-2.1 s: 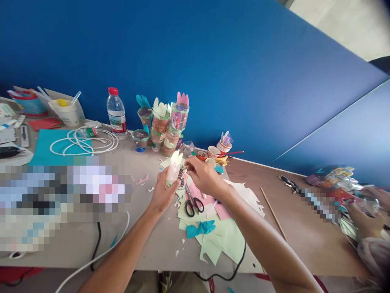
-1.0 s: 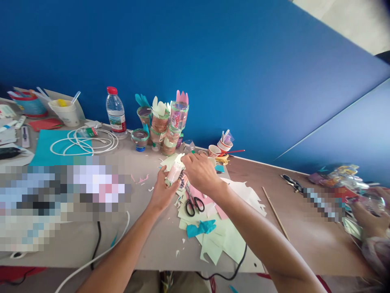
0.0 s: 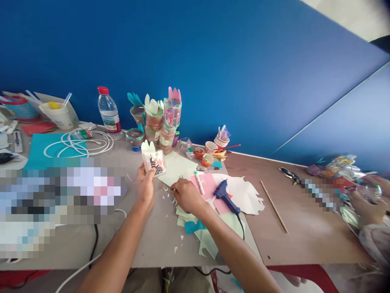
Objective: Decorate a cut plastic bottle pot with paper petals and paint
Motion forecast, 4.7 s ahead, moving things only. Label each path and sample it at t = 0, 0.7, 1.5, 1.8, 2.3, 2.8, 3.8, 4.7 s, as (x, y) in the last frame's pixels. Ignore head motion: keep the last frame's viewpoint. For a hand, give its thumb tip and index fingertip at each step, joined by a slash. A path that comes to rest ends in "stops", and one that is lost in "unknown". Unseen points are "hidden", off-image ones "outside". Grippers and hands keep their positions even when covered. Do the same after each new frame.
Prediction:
cut plastic bottle pot with paper petals: (154, 161) (156, 162) (165, 165) (169, 168) (173, 171) (176, 172) stops
left hand: (155, 167)/(151, 161) (156, 168)/(152, 161) (163, 170)/(157, 163) (167, 174)/(162, 164) (172, 176)/(162, 164) (175, 178)/(166, 165) stops
right hand: (175, 190)/(171, 190) (171, 194)/(170, 196) (190, 178)/(185, 181) (188, 177)/(189, 180) (192, 175)/(191, 176) (195, 174)/(191, 177) (192, 174)/(187, 175) (193, 173)/(193, 175)

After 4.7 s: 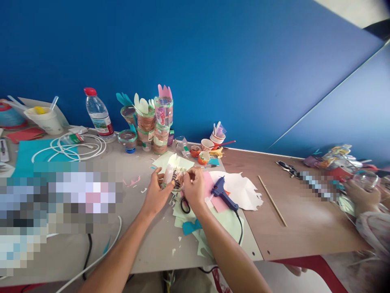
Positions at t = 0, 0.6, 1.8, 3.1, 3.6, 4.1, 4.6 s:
cut plastic bottle pot with paper petals: (174, 173) (172, 173) (168, 168) (165, 172) (168, 175) (171, 174) (171, 174)
white marker with teal band: (196, 182) (196, 182) (196, 182) (197, 172) (191, 176) (187, 180) (183, 191)
white marker cap: (192, 171) (192, 171) (192, 171) (198, 160) (188, 167) (182, 172) (174, 185)
left hand: (172, 180)/(161, 168) (170, 178)/(159, 167) (166, 175)/(160, 167) (171, 181)/(161, 170) (162, 186)/(158, 169) (165, 184)/(162, 173) (174, 184)/(177, 185)
right hand: (188, 173)/(187, 175) (186, 178)/(177, 172) (179, 183)/(174, 176) (196, 176)/(194, 174) (190, 178)/(188, 179) (187, 181)/(185, 188) (180, 192)/(174, 199)

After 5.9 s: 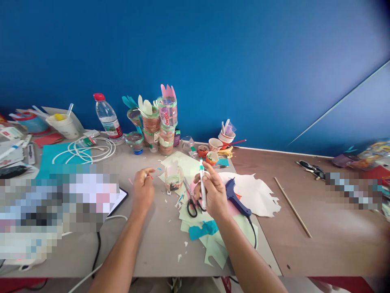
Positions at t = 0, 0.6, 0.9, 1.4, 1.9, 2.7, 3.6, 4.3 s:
white marker with teal band: (203, 187) (203, 182) (219, 178) (213, 191) (214, 192) (206, 192) (207, 190) (203, 198)
left hand: (149, 176)/(153, 171) (174, 187)/(167, 174) (173, 180)/(169, 174) (179, 183)/(177, 178) (180, 184)/(177, 177) (181, 185)/(177, 181) (180, 184)/(176, 178) (179, 184)/(175, 178)
right hand: (203, 178)/(199, 170) (193, 176)/(198, 172) (213, 174)/(210, 169) (206, 191)/(193, 184) (201, 182)/(199, 184) (192, 186)/(188, 185) (195, 184)/(191, 183) (190, 192)/(185, 192)

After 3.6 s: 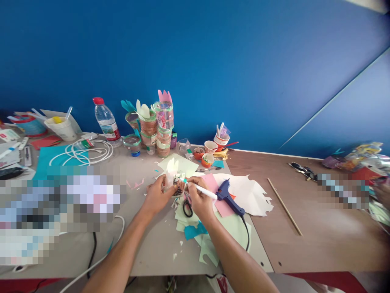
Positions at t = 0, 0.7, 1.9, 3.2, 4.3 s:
white marker with teal band: (202, 190) (197, 196) (198, 196) (204, 192) (204, 189)
right hand: (190, 184)/(186, 183) (185, 191)/(180, 191) (186, 189)/(180, 190) (194, 184)/(189, 183) (193, 182)/(188, 181)

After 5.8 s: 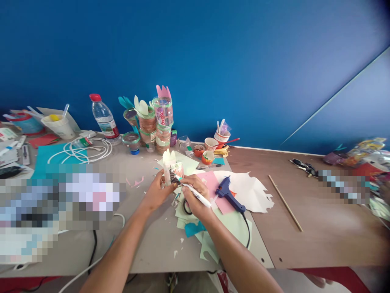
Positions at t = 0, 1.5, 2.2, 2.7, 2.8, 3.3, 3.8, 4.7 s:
white marker with teal band: (197, 195) (197, 194) (202, 189) (203, 183) (201, 183) (192, 183) (191, 180) (209, 180)
white marker cap: hidden hidden hidden hidden hidden hidden (152, 177) (136, 174)
left hand: (178, 183)/(173, 172) (177, 183)/(172, 172) (175, 181)/(172, 171) (174, 181)/(165, 169) (173, 182)/(167, 170) (175, 190)/(174, 171) (155, 180)/(157, 170) (141, 175)/(137, 169)
right hand: (184, 187)/(179, 183) (185, 186)/(179, 184) (190, 183)/(185, 181) (196, 178)/(195, 169) (198, 178)/(196, 166) (182, 186)/(187, 167) (180, 185)/(186, 166) (211, 180)/(199, 169)

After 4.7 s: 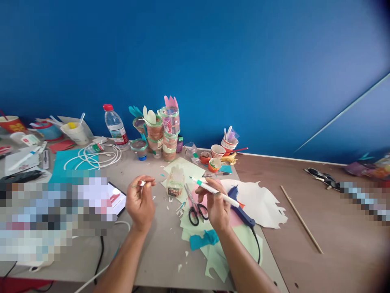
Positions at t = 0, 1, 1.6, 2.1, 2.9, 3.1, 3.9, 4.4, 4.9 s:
white marker with teal band: (216, 192) (212, 192) (204, 197) (195, 201) (196, 199) (194, 200) (201, 185) (201, 184) (197, 177)
white marker cap: (143, 183) (175, 195) (157, 182) (161, 185) (171, 186) (169, 187) (202, 166) (203, 167) (198, 170)
left hand: (148, 184)/(144, 177) (176, 197)/(178, 194) (156, 183)/(152, 180) (159, 184)/(156, 182) (172, 196)/(167, 184) (172, 197)/(165, 185) (148, 180)/(140, 173) (161, 186)/(159, 176) (174, 194)/(166, 174)
right hand: (219, 193)/(206, 180) (213, 184)/(209, 191) (207, 200)/(195, 191) (195, 203)/(184, 195) (197, 199)/(186, 192) (195, 200)/(183, 193) (194, 191)/(196, 175) (191, 194)/(196, 176) (191, 194)/(194, 179)

